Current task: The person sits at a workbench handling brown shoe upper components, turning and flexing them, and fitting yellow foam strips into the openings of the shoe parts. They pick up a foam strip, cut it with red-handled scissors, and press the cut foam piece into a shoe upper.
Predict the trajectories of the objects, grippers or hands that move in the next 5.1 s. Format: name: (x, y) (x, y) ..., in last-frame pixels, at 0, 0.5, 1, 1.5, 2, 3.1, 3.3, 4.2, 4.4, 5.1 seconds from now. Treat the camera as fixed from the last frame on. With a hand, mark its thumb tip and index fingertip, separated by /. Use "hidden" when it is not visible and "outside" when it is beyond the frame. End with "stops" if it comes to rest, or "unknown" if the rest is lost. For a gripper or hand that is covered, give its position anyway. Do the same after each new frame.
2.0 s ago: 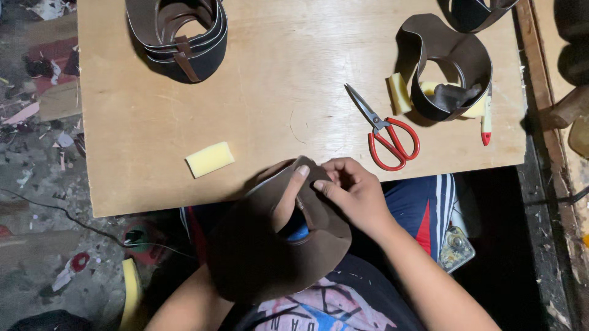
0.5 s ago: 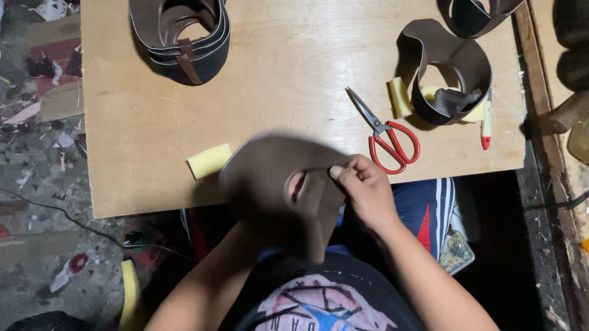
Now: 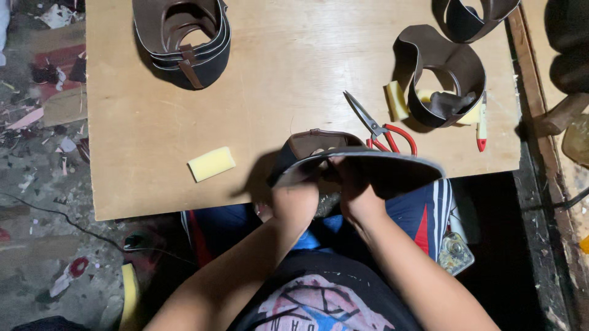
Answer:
black and brown shoe upper: (350, 165) (340, 136) (336, 136) (368, 147) (379, 108) (350, 136) (325, 138) (279, 185) (258, 212) (291, 205)
left hand: (313, 164)/(321, 151) (295, 162)/(298, 156) (311, 160)/(312, 156) (314, 151)/(309, 150) (320, 186)/(306, 140) (324, 186)/(292, 153) (306, 184)/(317, 161) (304, 181)/(317, 175) (302, 186)/(320, 174) (313, 193)/(324, 169)
right hand: (335, 156)/(336, 150) (339, 151)/(343, 147) (331, 150)/(337, 145) (327, 153)/(326, 150) (339, 152)/(329, 167) (389, 186)/(358, 157) (378, 186)/(341, 162) (321, 243)/(321, 209) (341, 198)/(340, 169) (345, 173)/(337, 169)

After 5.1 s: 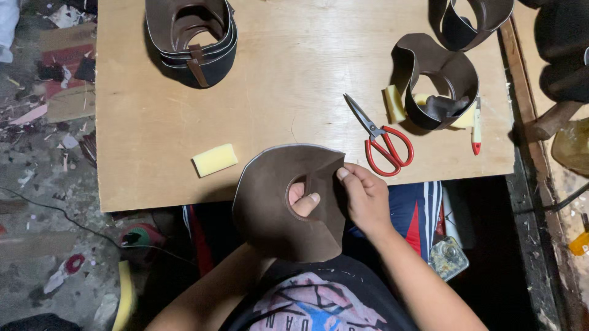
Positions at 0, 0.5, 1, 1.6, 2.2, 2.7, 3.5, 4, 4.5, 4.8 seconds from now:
black and brown shoe upper: (290, 202) (326, 158) (310, 132) (368, 138) (345, 155) (267, 68) (187, 11) (187, 11) (185, 4) (189, 21)
black and brown shoe upper: (475, 19) (475, 19) (475, 19) (475, 19) (475, 19) (475, 19) (475, 19) (475, 19) outside (405, 1)
left hand: (312, 190)/(324, 168) (300, 184)/(314, 173) (300, 174)/(303, 174) (306, 169)/(297, 141) (300, 171)/(300, 155) (240, 105)/(232, 111) (236, 109)/(224, 92) (243, 145)/(239, 122) (198, 48)/(172, 4) (298, 146)/(291, 123)
right hand: (344, 173)/(336, 169) (355, 163)/(351, 174) (331, 170)/(340, 160) (324, 169)/(326, 159) (326, 177)/(329, 168) (341, 185)/(339, 172) (415, 138)/(416, 132) (475, 43)/(498, 16) (466, 48)/(484, 2) (403, 102)/(425, 56)

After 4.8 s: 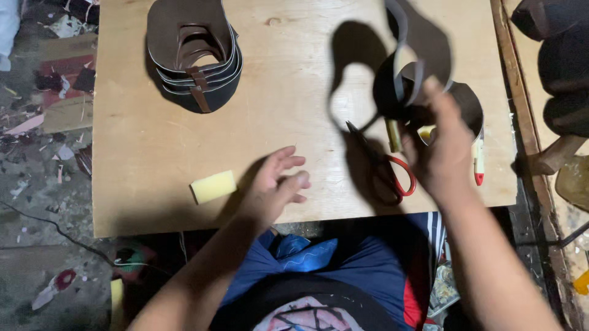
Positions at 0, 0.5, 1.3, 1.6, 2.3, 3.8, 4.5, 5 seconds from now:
black and brown shoe upper: (416, 57) (296, 164) (310, 175) (311, 176) (315, 151) (322, 186) (337, 212) (235, 118)
red-handled scissors: (382, 164) (382, 164) (382, 164) (382, 164) (382, 164) (354, 261) (363, 284) (357, 228)
left hand: (299, 173)/(292, 147) (298, 204)/(280, 185) (300, 211)/(286, 191) (301, 214)/(295, 193) (293, 212)/(287, 186) (296, 179)/(276, 158) (299, 183)/(276, 165) (285, 178)/(267, 156)
right hand: (407, 133)/(430, 92) (312, 223)/(309, 210) (303, 237)/(301, 235) (307, 224)/(309, 220) (311, 218)/(311, 200) (358, 276)/(341, 261) (359, 276)/(354, 265) (359, 237)/(361, 226)

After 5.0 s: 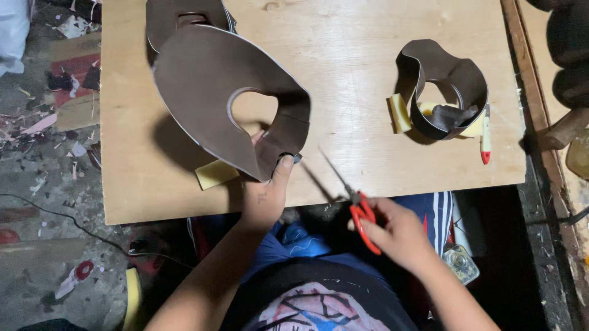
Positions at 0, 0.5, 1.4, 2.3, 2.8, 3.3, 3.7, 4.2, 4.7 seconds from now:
black and brown shoe upper: (235, 103) (251, 132) (274, 227) (280, 209) (279, 193) (278, 176) (275, 178) (288, 154) (251, 169)
red-handled scissors: (357, 204) (382, 146) stops
yellow foam strip: (399, 113) (399, 113) (399, 113) (399, 113) (399, 113) (388, 113) (360, 138) (352, 151) (350, 156)
left hand: (287, 162)/(269, 141) (307, 184)/(284, 159) (325, 207)/(312, 194) (320, 191)/(313, 197) (308, 181)/(303, 178) (300, 164)/(297, 155) (295, 155)/(292, 158) (271, 137)/(270, 121) (224, 153)/(209, 134)
right hand: (363, 220)/(365, 210) (385, 165)/(396, 146) (323, 200)/(329, 190) (334, 178)/(335, 172) (329, 180)/(343, 151) (392, 125)/(402, 113) (372, 146)/(375, 138) (345, 164)/(356, 153) (346, 173)/(354, 162)

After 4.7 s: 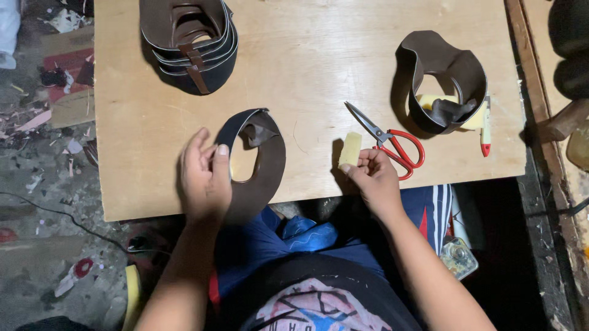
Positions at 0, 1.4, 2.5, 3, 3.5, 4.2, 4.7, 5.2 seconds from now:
black and brown shoe upper: (250, 164) (231, 163) (231, 163) (231, 163) (231, 163) (231, 163) (231, 163) (235, 165)
red-handled scissors: (386, 141) (350, 186) (336, 197) (336, 200) (337, 193) (379, 147) (398, 141) (399, 141)
yellow foam strip: (350, 150) (308, 149) (315, 154) (315, 157) (315, 158) (306, 162) (303, 188) (314, 186)
narrow yellow foam offcut: hidden hidden hidden hidden (329, 159) (358, 128) stops
left hand: (222, 148)/(207, 128) (306, 160)/(304, 145) (314, 163)/(315, 150) (314, 166)/(301, 137) (318, 170)/(304, 140) (301, 170)/(308, 149) (307, 191)/(309, 178) (224, 183)/(199, 165)
right hand: (346, 167)/(353, 156) (349, 214)/(348, 197) (334, 221)/(337, 214) (332, 222)/(335, 213) (334, 212)/(335, 206) (378, 170)/(396, 155) (375, 169)/(387, 151) (319, 198)/(318, 189)

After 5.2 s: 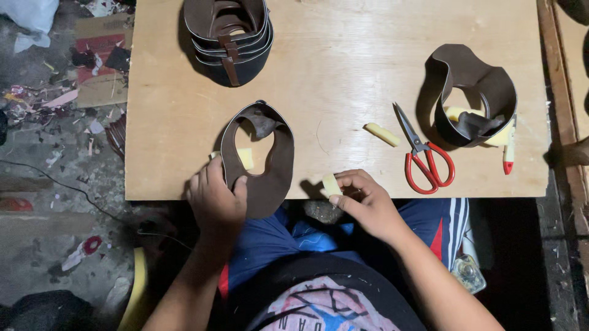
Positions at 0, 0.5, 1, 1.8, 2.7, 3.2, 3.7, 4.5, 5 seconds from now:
black and brown shoe upper: (257, 158) (298, 198) (305, 217) (297, 204) (286, 192) (305, 205) (281, 193) (279, 182) (279, 190)
yellow foam strip: (331, 187) (351, 165) (348, 186) (330, 184) (314, 168) (313, 170) (311, 171) (318, 184) (320, 184)
left hand: (243, 175)/(221, 155) (278, 183)/(289, 171) (330, 191)/(314, 177) (329, 199)/(328, 189) (310, 165)/(314, 159) (315, 182)/(316, 170) (305, 199)/(307, 184) (312, 182)/(305, 181) (319, 187)/(311, 186)
right hand: (334, 199)/(333, 191) (356, 173)/(349, 165) (351, 188)/(343, 186) (333, 187)/(335, 185) (318, 176)/(326, 174) (321, 184)/(323, 172) (312, 182)/(324, 172) (322, 175)/(324, 166) (322, 170)/(334, 152)

